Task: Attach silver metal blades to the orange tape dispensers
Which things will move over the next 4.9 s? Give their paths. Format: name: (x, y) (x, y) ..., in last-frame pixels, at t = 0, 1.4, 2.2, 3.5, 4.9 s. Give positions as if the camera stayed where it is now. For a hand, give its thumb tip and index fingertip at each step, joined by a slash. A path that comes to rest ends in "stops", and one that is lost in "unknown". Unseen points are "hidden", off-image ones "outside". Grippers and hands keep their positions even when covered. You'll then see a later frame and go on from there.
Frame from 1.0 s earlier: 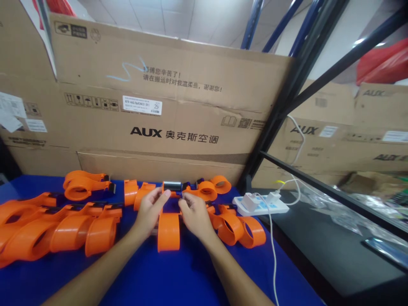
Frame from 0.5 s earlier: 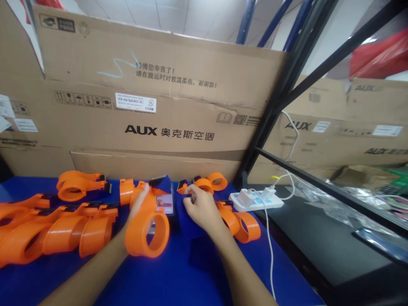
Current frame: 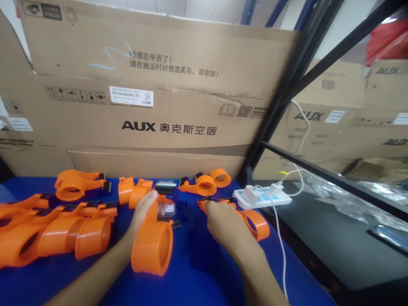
orange tape dispenser: hidden (162, 242) (166, 242) (158, 243) (153, 239)
right hand: (214, 214)/(208, 211) (175, 205)/(171, 199) (177, 211)/(171, 194) (190, 194)/(186, 190) (189, 200)/(188, 197)

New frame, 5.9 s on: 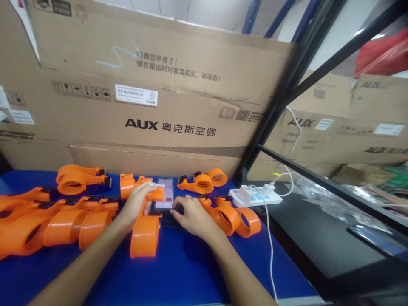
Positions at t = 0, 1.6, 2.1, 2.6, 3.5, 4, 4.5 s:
orange tape dispenser: hidden (148, 237) (162, 237) (139, 212) (161, 217) (170, 193) (143, 188)
orange tape dispenser: (96, 226) (96, 226) (96, 226) (96, 226) (96, 226) (96, 226) (89, 234)
silver metal blade: hidden hidden (172, 192) (166, 226) hidden hidden hidden
right hand: (174, 210)/(174, 210) (176, 207)/(170, 206) (178, 192)/(177, 194) (176, 224)/(174, 228) (163, 241)/(156, 203) (167, 206)/(171, 182) (137, 193)/(141, 180)

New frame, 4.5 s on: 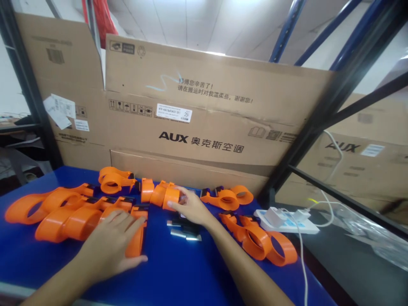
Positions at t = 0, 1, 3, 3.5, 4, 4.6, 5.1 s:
orange tape dispenser: (133, 234) (164, 246) hidden (197, 240) (206, 246) (205, 254) (203, 248)
silver metal blade: hidden (168, 197) hidden (198, 197) (201, 201) (197, 208) (192, 205)
left hand: (143, 254)/(144, 221) (173, 261)/(172, 224) unknown
right hand: (169, 202)/(170, 189) (173, 216)/(179, 223) (231, 217)/(226, 213) (234, 226)/(231, 227) (211, 214)/(208, 202) (208, 216)/(204, 219) (207, 219)/(202, 202)

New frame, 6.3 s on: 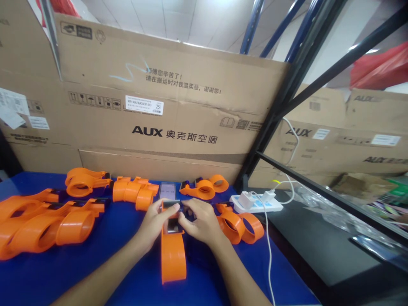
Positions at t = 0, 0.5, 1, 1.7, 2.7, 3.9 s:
orange tape dispenser: (173, 250) (159, 242) (163, 242) (166, 245) (134, 222) (159, 242)
silver metal blade: (171, 204) (165, 195) (166, 199) (168, 200) hidden (169, 196)
left hand: (179, 205)/(177, 205) (171, 196)/(170, 197) (173, 198)/(173, 198) (175, 200)/(175, 201) (142, 176)/(149, 181) (167, 192)/(168, 201)
right hand: (183, 211)/(180, 206) (196, 195)/(190, 196) (189, 201)/(186, 200) (189, 200)/(183, 194) (176, 214)/(173, 209) (176, 200)/(173, 197)

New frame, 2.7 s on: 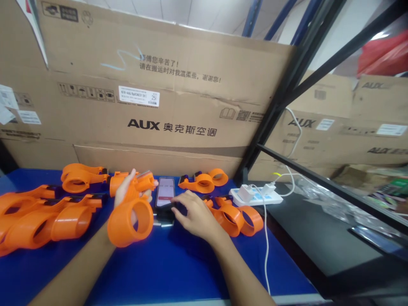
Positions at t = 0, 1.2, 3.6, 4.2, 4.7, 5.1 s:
orange tape dispenser: (131, 217) (156, 236) (168, 201) (161, 207) (111, 238) (120, 240)
orange tape dispenser: (71, 220) (71, 220) (71, 220) (71, 221) (76, 220) (76, 228)
silver metal blade: hidden hidden hidden hidden (98, 187) (108, 170)
left hand: (138, 170)/(146, 176) (164, 186)/(166, 195) (148, 178)/(157, 175) (74, 236)/(82, 203) (81, 231)/(80, 204) (94, 240)/(81, 209)
right hand: (174, 208)/(172, 203) (174, 193)/(171, 191) (169, 212)/(169, 185) (173, 211)/(165, 192) (104, 255)/(115, 221) (121, 234)/(116, 218)

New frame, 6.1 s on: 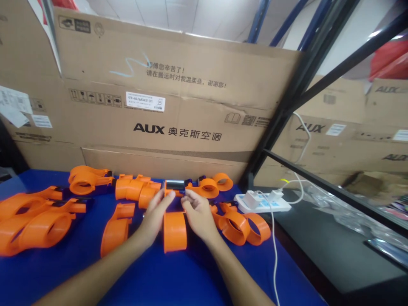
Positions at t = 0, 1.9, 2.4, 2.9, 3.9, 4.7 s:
orange tape dispenser: (175, 226) (160, 232) (175, 237) (169, 246) stops
silver metal blade: (175, 184) (168, 191) (171, 195) (170, 201) stops
left hand: (172, 191)/(174, 190) (164, 190)/(160, 206) (172, 198)/(172, 200) (175, 200)/(171, 209) stops
right hand: (182, 196)/(177, 193) (197, 207)/(193, 209) (181, 206)/(180, 189) (181, 211)/(176, 195) (181, 218)/(175, 196) (181, 212)/(176, 201)

